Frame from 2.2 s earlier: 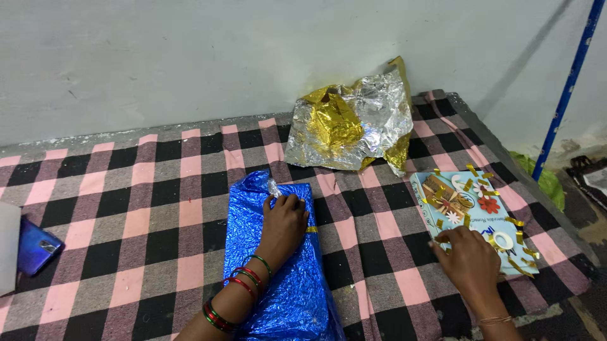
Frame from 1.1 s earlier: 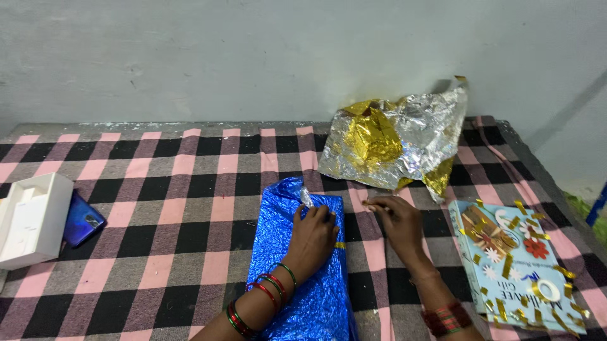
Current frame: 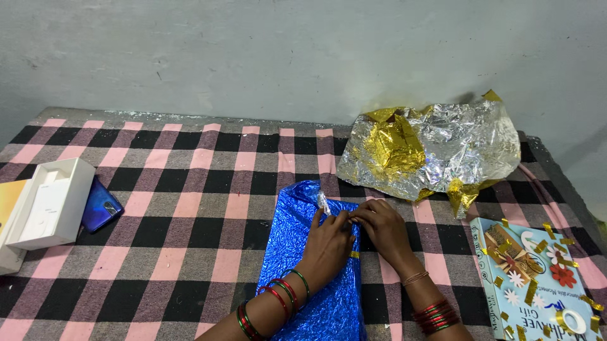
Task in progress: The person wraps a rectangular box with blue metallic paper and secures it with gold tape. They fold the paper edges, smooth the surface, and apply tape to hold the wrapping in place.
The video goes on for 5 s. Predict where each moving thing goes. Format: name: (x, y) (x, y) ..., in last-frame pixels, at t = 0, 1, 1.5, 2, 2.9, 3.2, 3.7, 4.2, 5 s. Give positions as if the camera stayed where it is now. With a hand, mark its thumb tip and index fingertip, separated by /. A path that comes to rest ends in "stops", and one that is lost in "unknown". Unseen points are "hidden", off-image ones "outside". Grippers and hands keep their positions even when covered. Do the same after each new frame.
box wrapped in blue metallic paper: (313, 273) (313, 273) (313, 273) (313, 273) (313, 273) (314, 274) (320, 261) (323, 253) (321, 250)
left hand: (352, 238)/(349, 225) (351, 240)/(348, 215) (353, 240)/(347, 217) (353, 239)/(349, 212) (340, 227)/(339, 200) (308, 198)/(303, 180) (285, 198)/(282, 187) (291, 193)/(284, 181) (297, 199)/(294, 192)
right hand: (356, 219)/(354, 213) (356, 225)/(355, 218) (362, 232)/(356, 220) (371, 248)/(357, 229) (385, 238)/(371, 221) (366, 238)/(352, 222) (341, 188)/(347, 190) (309, 180)/(316, 174) (324, 162)/(322, 151)

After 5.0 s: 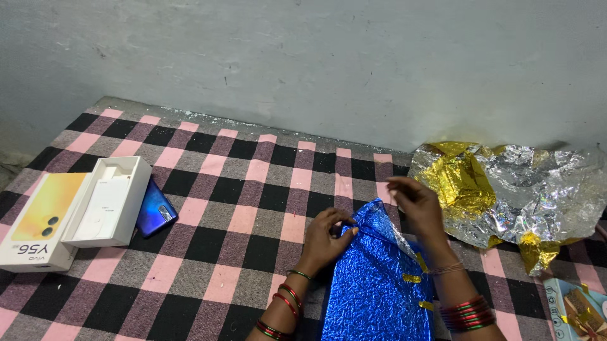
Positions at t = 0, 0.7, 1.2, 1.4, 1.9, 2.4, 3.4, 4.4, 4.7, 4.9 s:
left hand: (357, 232)/(353, 224) (357, 232)/(351, 222) (365, 240)/(360, 226) (368, 239)/(358, 223) (368, 241)/(358, 223) (345, 218)/(344, 210) (351, 234)/(350, 203) (338, 214)/(341, 195) (345, 241)/(342, 198) (344, 242)/(343, 199)
right hand: (389, 195)/(387, 182) (373, 213)/(369, 197) (370, 206)/(367, 202) (368, 206)/(366, 202) (363, 216)/(361, 212) (359, 222)/(356, 218) (340, 263)/(332, 246) (332, 284)/(345, 242) (332, 287)/(343, 246) (331, 287)/(343, 246)

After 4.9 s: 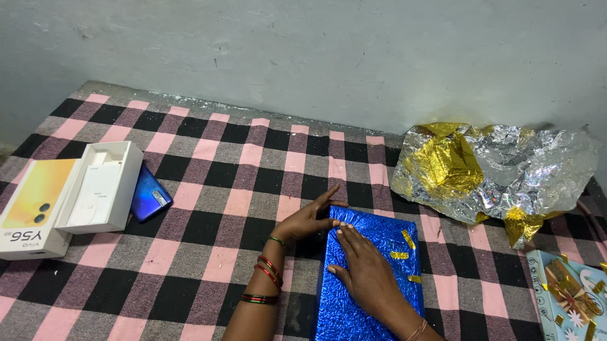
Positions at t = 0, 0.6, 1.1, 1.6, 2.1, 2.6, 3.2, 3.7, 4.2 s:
box wrapped in blue metallic paper: (371, 278) (372, 285) (371, 291) (368, 297) stops
left hand: (340, 226)/(339, 184) (338, 227)/(340, 220) (335, 237)/(340, 227) stops
right hand: (328, 268)/(339, 229) (330, 267)/(342, 234) (330, 267)/(342, 237) (358, 281)/(360, 247) (527, 295)/(517, 279) (405, 241)/(399, 224) (413, 256)/(405, 234) (530, 296)/(527, 282) (560, 324)/(571, 318)

